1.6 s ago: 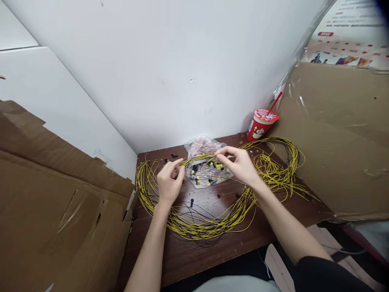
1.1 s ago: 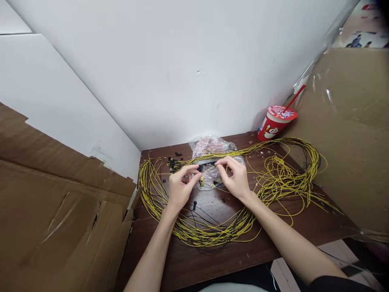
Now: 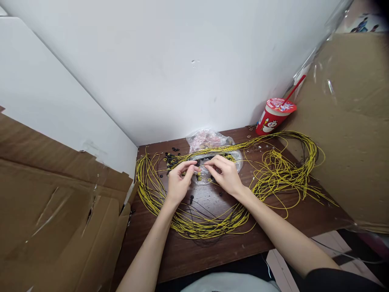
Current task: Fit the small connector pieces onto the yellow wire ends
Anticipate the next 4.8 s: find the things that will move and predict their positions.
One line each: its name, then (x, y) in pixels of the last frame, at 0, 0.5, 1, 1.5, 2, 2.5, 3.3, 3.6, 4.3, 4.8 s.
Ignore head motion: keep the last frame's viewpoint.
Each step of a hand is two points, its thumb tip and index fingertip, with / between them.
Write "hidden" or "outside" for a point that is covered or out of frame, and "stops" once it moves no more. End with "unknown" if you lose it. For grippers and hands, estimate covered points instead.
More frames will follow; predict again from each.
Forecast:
yellow wire: (204, 165) (201, 167) (214, 153) (201, 166) (200, 167) (202, 171) (202, 169) (202, 170) (203, 168) (202, 171)
left hand: (197, 166)/(198, 163) (198, 171)/(200, 168) (161, 167)/(165, 165) (199, 172)/(198, 164) (197, 171)/(198, 170) (203, 175)/(200, 174) (199, 170)/(200, 168) (200, 170)/(201, 168) (202, 170)/(202, 167) (202, 172)/(202, 172)
right hand: (207, 166)/(204, 167) (206, 168)/(202, 168) (219, 156)/(215, 152) (204, 170)/(200, 170) (204, 170)/(200, 168) (204, 171)/(201, 173) (205, 170)/(204, 172) (204, 170)/(204, 173) (205, 168)/(204, 171) (206, 171)/(202, 173)

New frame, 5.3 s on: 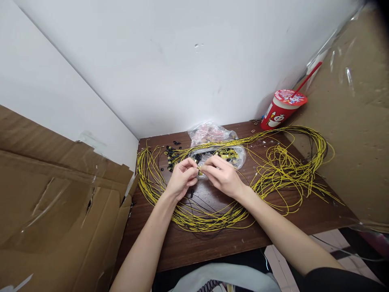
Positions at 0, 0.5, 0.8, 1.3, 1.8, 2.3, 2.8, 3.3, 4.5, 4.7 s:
yellow wire: (201, 169) (201, 168) (203, 164) (204, 164) (203, 163) (203, 162) (204, 168) (201, 169) (205, 161) (203, 164)
left hand: (202, 171)/(196, 169) (201, 169)/(196, 169) (201, 166)/(198, 162) (202, 166)/(201, 163) (201, 165)/(200, 161) (199, 164)/(199, 162) (203, 172)/(201, 171) (199, 174)/(198, 178) (192, 165)/(189, 165) (198, 167)/(199, 166)
right hand: (205, 171)/(199, 174) (206, 168)/(202, 170) (207, 165)/(204, 167) (206, 164)/(206, 167) (206, 163)/(206, 167) (206, 163)/(205, 167) (206, 168)/(206, 171) (203, 172)/(204, 174) (208, 161)/(209, 166) (206, 164)/(206, 167)

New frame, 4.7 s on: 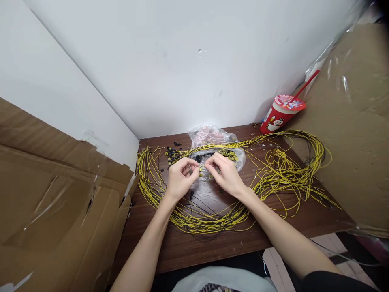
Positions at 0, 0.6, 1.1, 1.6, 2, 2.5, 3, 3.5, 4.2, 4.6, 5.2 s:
left hand: (199, 169)/(199, 168) (200, 167)/(199, 169) (205, 168)/(198, 168) (200, 169)/(197, 169) (200, 168)/(201, 169) (198, 170)/(200, 170) (186, 162)/(181, 164) (199, 165)/(198, 164) (204, 167)/(202, 167) (204, 167)/(201, 168) (201, 170)/(203, 171)

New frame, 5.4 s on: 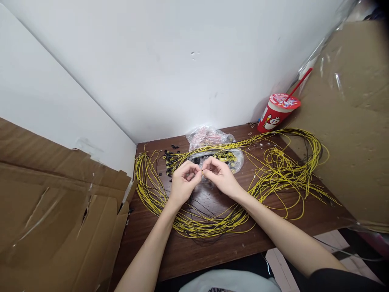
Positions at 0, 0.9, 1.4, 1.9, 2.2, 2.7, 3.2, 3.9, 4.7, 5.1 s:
left hand: (202, 172)/(201, 175) (202, 169)/(201, 168) (199, 167)/(196, 169) (204, 169)/(202, 169) (204, 172)/(204, 171) (199, 170)/(200, 172) (197, 164)/(194, 168) (202, 169)/(200, 167) (197, 169)/(198, 172) (200, 171)/(202, 171)

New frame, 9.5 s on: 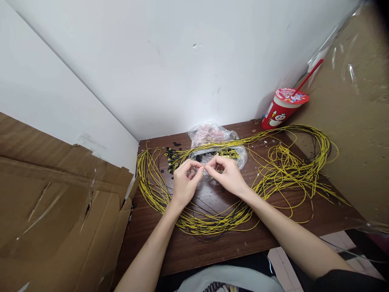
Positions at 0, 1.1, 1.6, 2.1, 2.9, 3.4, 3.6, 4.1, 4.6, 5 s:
yellow wire: (205, 165) (202, 167) (205, 169) (206, 166) (211, 160) (211, 160) (211, 159) (210, 162) stops
left hand: (203, 169)/(203, 169) (204, 165)/(202, 169) (205, 165)/(201, 169) (204, 165)/(201, 169) (200, 166)/(200, 165) (204, 160)/(202, 156) (203, 158)/(203, 157) (204, 162)/(203, 158) (206, 165)/(206, 158) (206, 166)/(208, 161)
right hand: (207, 167)/(207, 171) (204, 168)/(205, 171) (206, 170)/(207, 173) (206, 168)/(206, 171) (212, 162)/(213, 164) (212, 161)/(213, 163) (212, 160)/(213, 162) (209, 163)/(211, 165) (208, 163)/(210, 166) (210, 165)/(212, 168)

